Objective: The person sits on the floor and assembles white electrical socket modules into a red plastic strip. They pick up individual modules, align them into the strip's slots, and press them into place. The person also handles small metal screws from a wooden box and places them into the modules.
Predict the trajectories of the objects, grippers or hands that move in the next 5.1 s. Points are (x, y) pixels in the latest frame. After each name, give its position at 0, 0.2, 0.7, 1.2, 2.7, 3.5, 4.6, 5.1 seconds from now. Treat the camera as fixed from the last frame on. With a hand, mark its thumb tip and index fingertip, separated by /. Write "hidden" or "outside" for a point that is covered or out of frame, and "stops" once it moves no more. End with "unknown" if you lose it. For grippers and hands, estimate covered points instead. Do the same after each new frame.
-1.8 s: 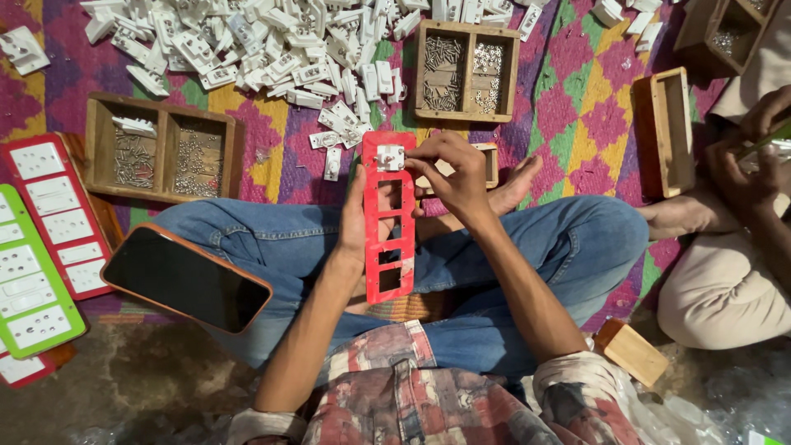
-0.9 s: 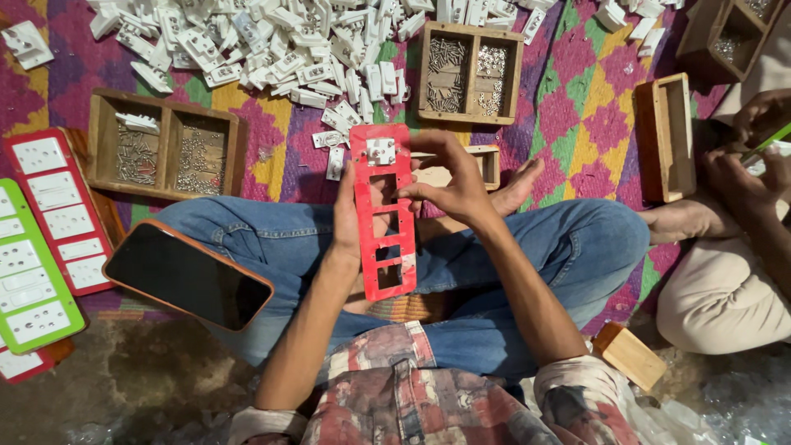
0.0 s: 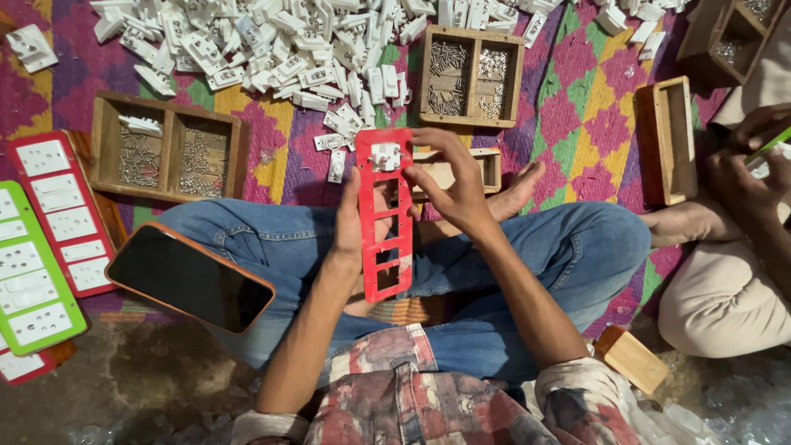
red plastic faceplate strip: (386, 215) (388, 217) (392, 222) (393, 227) (391, 224) (390, 225) (394, 225) (396, 228)
left hand: (350, 168)/(404, 165) (360, 172)/(400, 165) (363, 172)/(400, 164) (357, 168)/(405, 164) (347, 168)/(399, 157) (350, 168)/(402, 156) (366, 165)/(408, 163) (366, 167)/(408, 159)
right hand: (411, 171)/(418, 145) (415, 165)/(412, 150) (416, 165)/(421, 155) (416, 169)/(416, 150) (410, 185)/(415, 143) (404, 176)/(406, 152) (420, 164)/(430, 152) (426, 160)/(431, 144)

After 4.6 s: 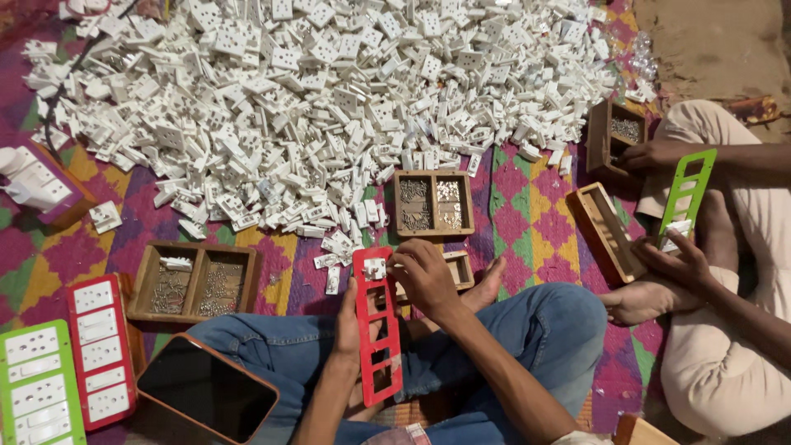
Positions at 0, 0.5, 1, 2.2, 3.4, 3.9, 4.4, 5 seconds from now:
white square socket module: (374, 268) (376, 268) (378, 268) (374, 266) (369, 260) (359, 258) stops
left hand: (350, 279)/(384, 274) (350, 280)/(384, 270) (351, 277)/(388, 275) (349, 277)/(383, 268) (341, 271)/(378, 261) (333, 272)/(367, 259) stops
right hand: (390, 271)/(395, 261) (395, 268)/(397, 255) (393, 271)/(395, 262) (390, 269)/(395, 260) (384, 260)/(385, 252) (374, 275)/(370, 255) (377, 269)/(374, 254) (370, 268)/(367, 247)

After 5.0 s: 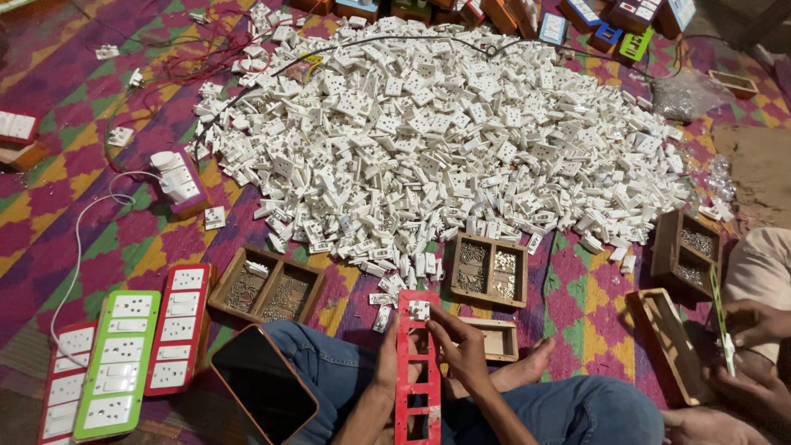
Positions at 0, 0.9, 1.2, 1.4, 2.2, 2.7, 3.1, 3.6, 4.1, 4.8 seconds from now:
white square socket module: (419, 310) (424, 312) (426, 314) (427, 314) (445, 326) (451, 331) (445, 321) (445, 322) (434, 318) (433, 319)
left hand: (393, 319)/(424, 313) (404, 316)/(430, 319) (403, 321)/(428, 319) (404, 320)/(430, 323) (434, 339)/(432, 314) (438, 353)/(441, 324) (426, 332)/(444, 317) (421, 329)/(444, 321) (406, 321)/(438, 321) (403, 321)/(437, 319)
right hand: (430, 324)/(431, 303) (441, 321)/(439, 309) (438, 319)/(440, 312) (438, 318)/(442, 313) (461, 317)/(452, 329) (470, 324)/(455, 325) (453, 331)/(458, 317) (454, 332)/(456, 316) (448, 326)/(451, 313) (447, 328)/(448, 316)

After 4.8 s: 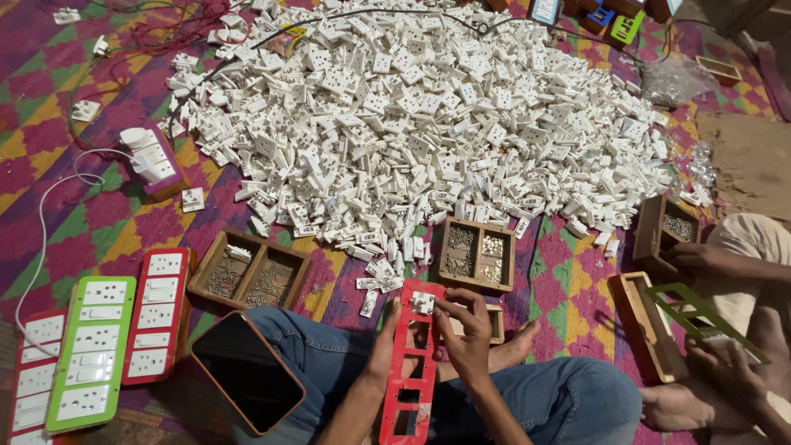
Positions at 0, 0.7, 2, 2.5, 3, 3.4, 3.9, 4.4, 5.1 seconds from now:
red plastic faceplate strip: (412, 365) (411, 368) (409, 356) (407, 365) (393, 356) (416, 328) (462, 341) (436, 346) (433, 337)
white square socket module: (423, 303) (422, 305) (411, 305) (410, 310) (385, 291) (394, 283) (419, 343) (399, 349) (394, 345)
left hand: (392, 304)/(427, 302) (391, 308)/(429, 308) (381, 311)/(422, 307) (380, 315)/(421, 313) (352, 308)/(395, 299) (368, 316)/(370, 297) (422, 350)/(419, 325) (409, 340)/(406, 325) (400, 334)/(400, 320)
right hand: (437, 312)/(439, 300) (438, 313)/(441, 304) (427, 336)/(434, 308) (422, 337)/(429, 317) (420, 347)/(422, 310) (428, 346)/(429, 311) (477, 330)/(475, 318) (455, 329)/(459, 309) (468, 319)/(483, 292)

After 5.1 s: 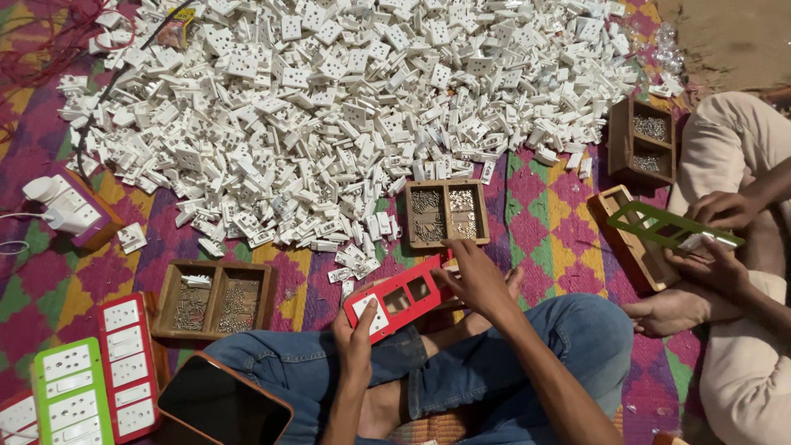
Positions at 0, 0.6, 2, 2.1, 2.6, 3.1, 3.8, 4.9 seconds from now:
red plastic faceplate strip: (405, 298) (406, 287) (416, 283) (418, 284) (422, 293) (430, 301) (410, 316) (404, 314)
white square socket module: (370, 315) (358, 318) (377, 311) (377, 312) (376, 319) (384, 323) (384, 330) (373, 329)
left hand: (372, 303)/(370, 289) (365, 307)/(363, 296) (366, 314)/(382, 286) (364, 317)/(382, 287) (383, 310)/(383, 295) (388, 314)/(394, 303) (388, 317)/(391, 319) (375, 314)/(383, 318)
right hand: (436, 272)/(446, 242) (471, 234)/(461, 225) (453, 254)/(466, 245) (451, 256)/(460, 244) (471, 227)/(474, 230) (484, 226)/(484, 230) (371, 268)/(368, 255) (359, 259)/(361, 245)

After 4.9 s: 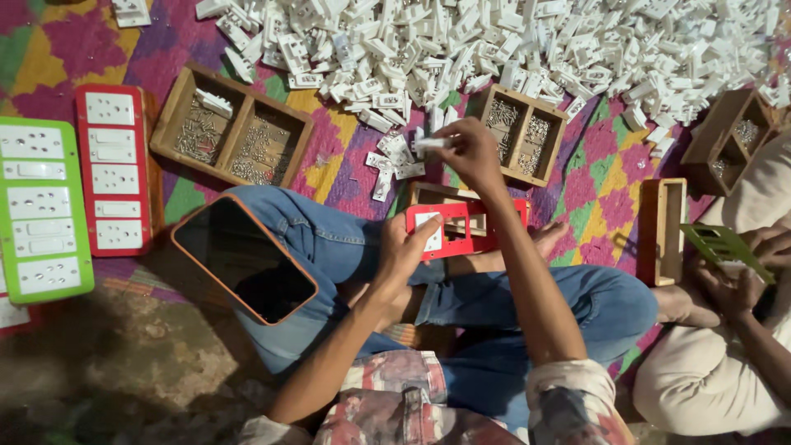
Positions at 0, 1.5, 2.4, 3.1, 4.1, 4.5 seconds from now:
red plastic faceplate strip: (467, 227) (475, 201) (441, 167) (446, 178) (451, 190) (461, 192)
white square socket module: (428, 231) (412, 218) (379, 202) (385, 208) (398, 213) (414, 221)
narrow white switch module: (431, 143) (442, 212) (407, 191) (416, 198) (425, 205) (440, 208)
left hand: (438, 217)/(439, 223) (439, 216)/(426, 207) (403, 190)/(388, 188) (414, 199)/(398, 188) (425, 204)/(408, 192) (441, 215)/(425, 204)
right hand: (428, 151)/(436, 136) (492, 212)/(498, 214) (493, 142)/(495, 135) (507, 137)/(510, 129) (496, 202)/(498, 193) (450, 214)/(453, 205)

